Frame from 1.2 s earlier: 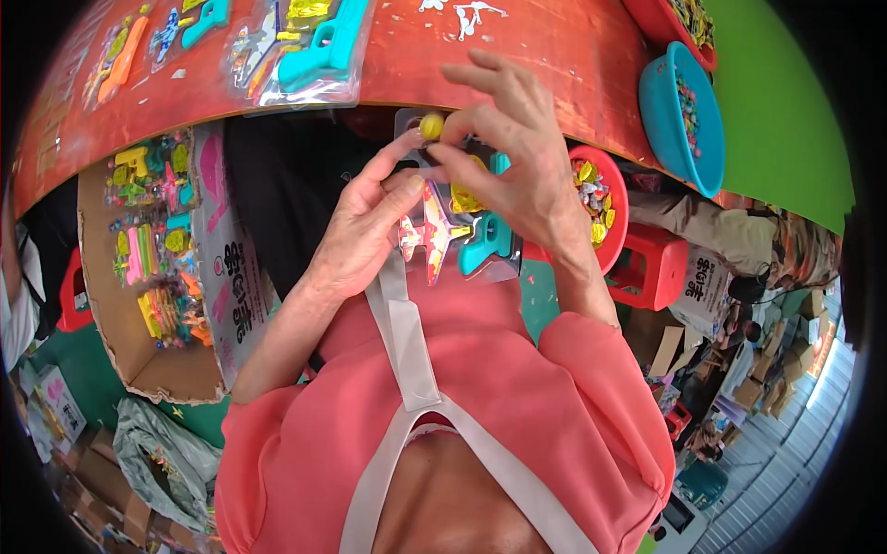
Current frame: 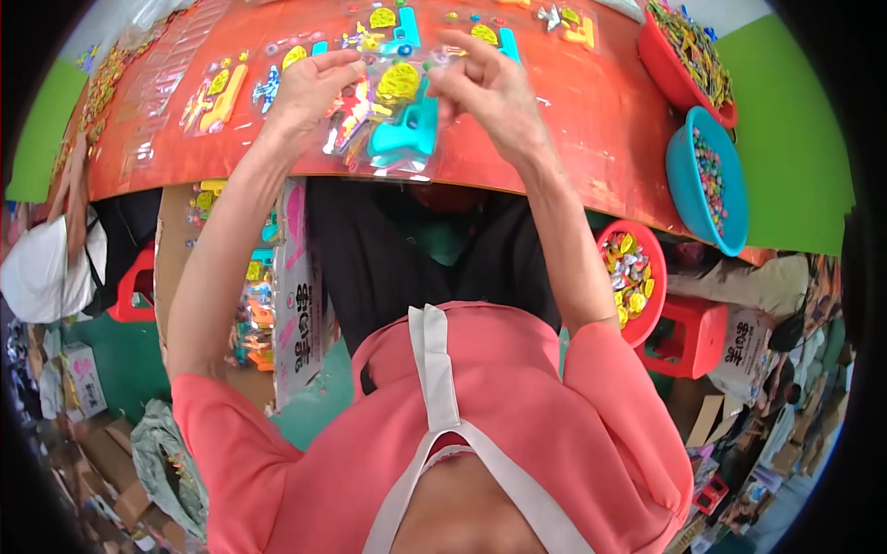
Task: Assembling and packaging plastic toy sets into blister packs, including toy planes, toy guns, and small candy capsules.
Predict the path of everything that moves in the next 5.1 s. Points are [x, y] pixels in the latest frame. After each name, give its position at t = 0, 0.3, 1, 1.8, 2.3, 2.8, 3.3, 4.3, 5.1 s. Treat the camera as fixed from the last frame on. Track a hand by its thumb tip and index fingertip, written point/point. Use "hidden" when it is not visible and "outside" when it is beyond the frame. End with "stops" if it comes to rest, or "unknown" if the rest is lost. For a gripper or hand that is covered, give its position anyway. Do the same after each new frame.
blister pack with teal gun and red-white plane: [388, 108] [396, 108] [406, 114] [363, 243] [228, 346] [222, 368] [251, 335] stops
stack of blister packs with teal guns: [391, 155] [391, 155] [377, 153] [405, 236] [280, 306] [265, 345] [292, 319] [290, 316] hidden
left hand: [363, 68]/[364, 61] [347, 79]/[338, 76] [346, 90]/[341, 107] [359, 249]/[317, 217] [244, 320]/[240, 295] [239, 351]/[236, 345] [271, 325]/[266, 329] [242, 339]/[262, 349] [242, 350]/[227, 350]
right hand: [438, 75]/[439, 49] [485, 100]/[481, 81] [411, 85]/[432, 64] [417, 202]/[413, 153] [260, 290]/[253, 234] [272, 294]/[255, 256] [298, 278]/[277, 245] [312, 288]/[292, 262] [333, 308]/[305, 283]

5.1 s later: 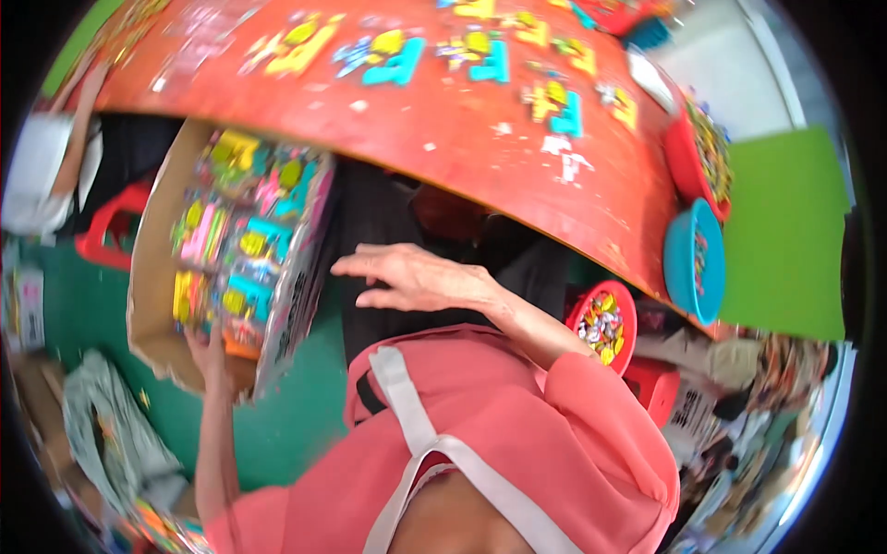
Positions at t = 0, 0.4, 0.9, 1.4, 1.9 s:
blister pack with teal gun and yellow plane: [553, 104] [553, 104] [553, 104] [569, 110] [516, 154]
blister pack with yellow gun and white plane: [618, 104] [618, 104] [613, 104] [613, 142] [622, 197]
left hand: [216, 319]/[197, 314] [316, 225]/[300, 191] [525, 138]/[551, 115] [537, 128]/[549, 117] [472, 193]/[487, 173]
right hand: [366, 300]/[342, 267] [600, 146]/[597, 136] [624, 128]/[621, 130] [631, 175]/[629, 171] [640, 238]/[644, 227]

